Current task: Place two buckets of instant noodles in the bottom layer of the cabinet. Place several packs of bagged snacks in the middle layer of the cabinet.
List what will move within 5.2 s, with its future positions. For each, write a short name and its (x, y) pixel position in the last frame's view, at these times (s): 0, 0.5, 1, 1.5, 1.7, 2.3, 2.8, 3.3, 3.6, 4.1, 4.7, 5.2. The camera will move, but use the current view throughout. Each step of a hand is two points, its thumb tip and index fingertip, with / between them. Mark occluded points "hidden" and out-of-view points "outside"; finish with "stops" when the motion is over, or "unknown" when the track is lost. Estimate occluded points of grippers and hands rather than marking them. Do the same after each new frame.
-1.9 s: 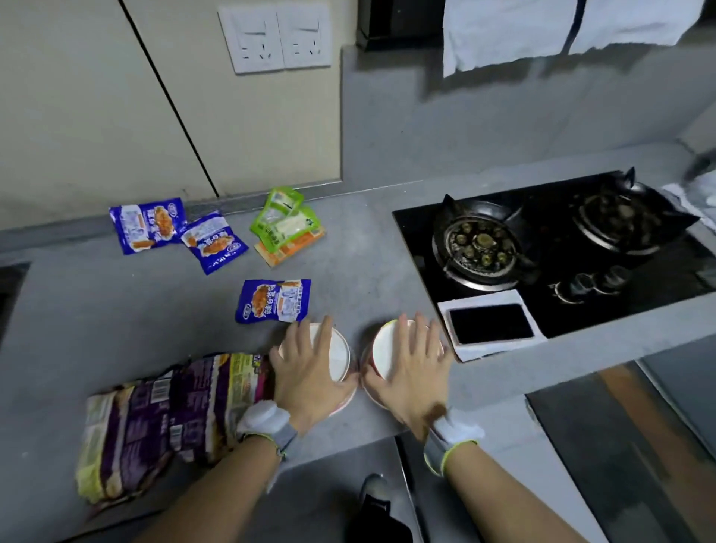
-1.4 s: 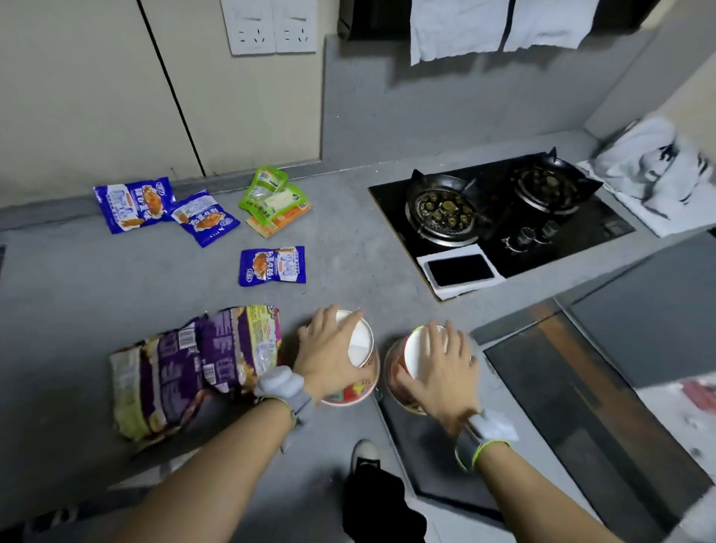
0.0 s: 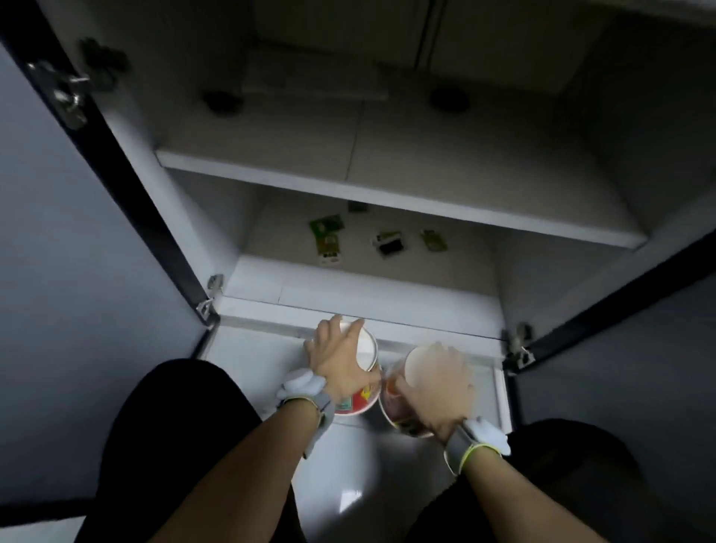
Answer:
red instant noodle cup with teal label: (356, 372) (463, 295) (505, 177) (525, 149) (510, 149) stops
dark red instant noodle cup with yellow stripe: (412, 390) (576, 317) (580, 187) (607, 157) (600, 172) stops
purple snack bag: outside outside outside outside outside outside outside hidden outside (319, 152) (335, 145) (339, 153)
purple snack bag: outside outside outside outside outside outside outside outside outside (402, 158) (409, 157) (406, 173)
left hand: (383, 369)/(361, 318) (517, 315)/(493, 220) (564, 157)/(537, 100) (556, 146)/(532, 101) (538, 173)/(520, 133) outside outside unknown
right hand: (392, 376)/(439, 345) (553, 282)/(628, 240) (574, 150)/(625, 125) (575, 177)/(616, 153) (584, 199)/(610, 177) outside outside outside (683, 42)/outside (406, 153)/(411, 150) (372, 176)/(409, 146) (444, 64)/(457, 10)

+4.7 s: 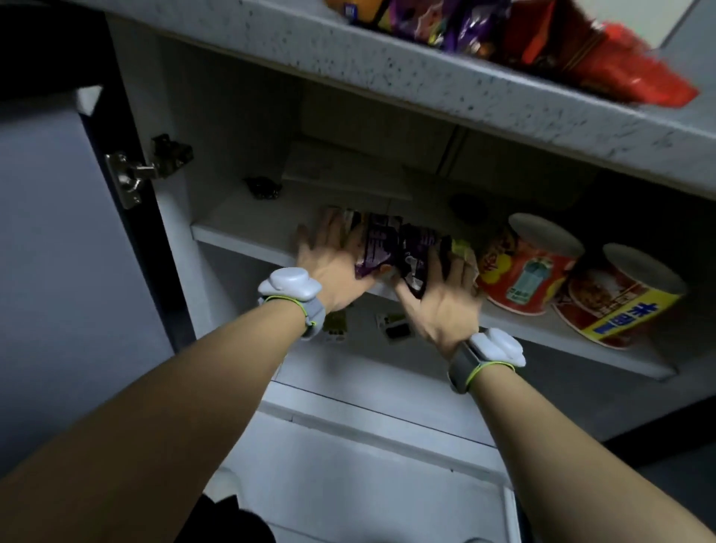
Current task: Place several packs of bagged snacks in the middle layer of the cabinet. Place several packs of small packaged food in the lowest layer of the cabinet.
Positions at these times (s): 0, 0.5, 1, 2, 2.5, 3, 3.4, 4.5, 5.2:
purple snack bag: (367, 241) (373, 261) stops
purple snack bag: (436, 260) (434, 278) stops
purple snack bag: (420, 17) (420, 17) outside (368, 251) (374, 223) stops
red snack bag: (599, 56) (599, 56) (551, 34) (520, 258) (448, 245) (455, 248) stops
left hand: (384, 266)/(360, 219) (452, 200)/(445, 179) (492, 33)/outside (397, 334)/(391, 242) (409, 254)/(396, 214) (410, 267)/(393, 230) (624, 41)/outside (558, 33)/(495, 75) outside
right hand: (399, 275)/(437, 250) (510, 221)/(524, 176) (489, 37)/outside (463, 334)/(494, 254) (415, 254)/(433, 221) (443, 308)/(470, 259) (661, 100)/outside (688, 50)/(649, 97) outside/(677, 3)

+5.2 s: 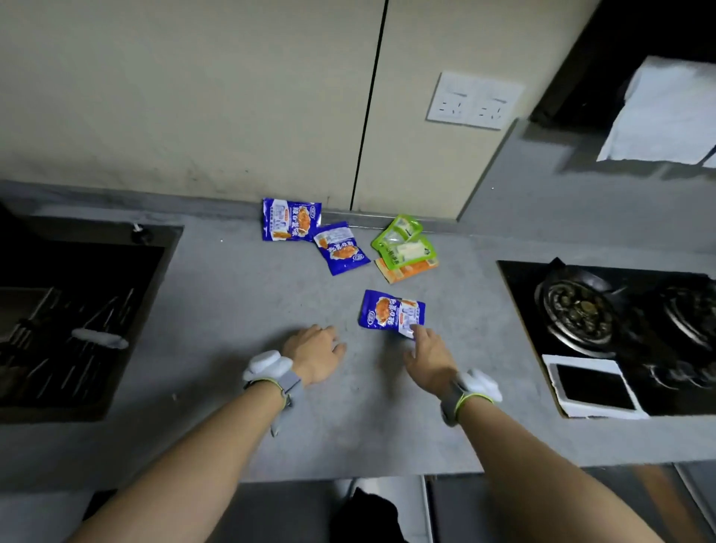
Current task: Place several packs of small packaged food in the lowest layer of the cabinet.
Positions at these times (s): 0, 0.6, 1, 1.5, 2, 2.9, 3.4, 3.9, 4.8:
pair of small blue food packets: (313, 232) (320, 232) (320, 236) (304, 233) (330, 279) (322, 533) outside (318, 501) (317, 499)
bunch of small blue, green and orange food packets: (402, 269) (407, 255) (406, 260) (420, 268) (423, 284) outside outside (352, 539) (359, 526)
left hand: (345, 341)/(334, 338) (363, 239)/(336, 251) (356, 241)/(337, 237) (306, 233)/(302, 209) (332, 281)/(321, 268) outside outside (319, 522)/(312, 514) (322, 514)/(311, 506)
right hand: (406, 349)/(414, 332) (407, 281)/(400, 265) (417, 269)/(385, 231) (414, 276)/(405, 252) (415, 302)/(424, 285) outside outside (345, 529)/(361, 525) (350, 511)/(363, 499)

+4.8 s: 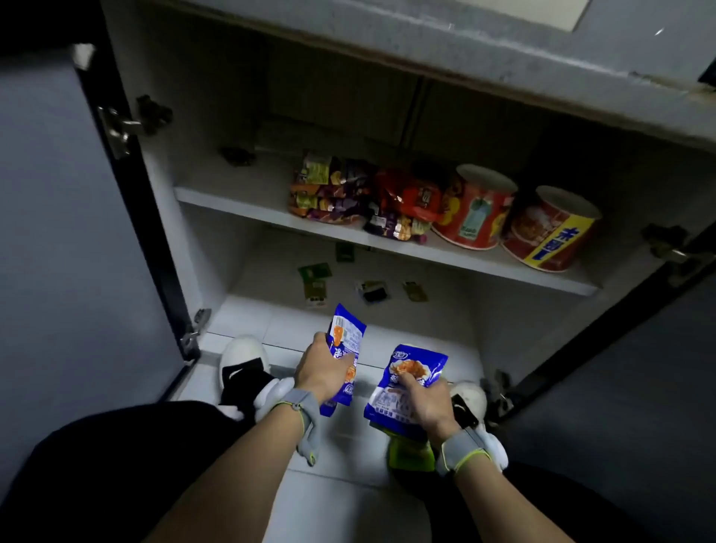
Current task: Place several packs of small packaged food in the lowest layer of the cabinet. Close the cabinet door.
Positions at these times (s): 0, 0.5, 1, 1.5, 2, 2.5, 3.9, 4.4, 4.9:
pair of small blue food packets: (343, 347) (355, 312) (323, 309) (323, 309) (323, 309) (323, 309) hidden hidden hidden
bunch of small blue, green and orange food packets: (405, 397) (379, 332) (366, 335) stops
gray cabinet door with black frame: (73, 257) (73, 257) (73, 257) (73, 257) (73, 257) outside (283, 299) stops
gray cabinet door with black frame: (626, 403) (626, 403) (626, 403) (626, 403) (626, 403) (626, 403) (626, 403) (692, 481) (503, 353)
left hand: (354, 351)/(336, 344) (367, 317)/(349, 312) (350, 338)/(345, 339) (391, 237)/(382, 236) outside unknown
right hand: (394, 370)/(409, 380) (371, 309)/(388, 324) (400, 339)/(410, 341) (449, 256)/(459, 251) (145, 102)/(173, 89) (7, 153)/(45, 111) outside outside (520, 237)/(596, 179)

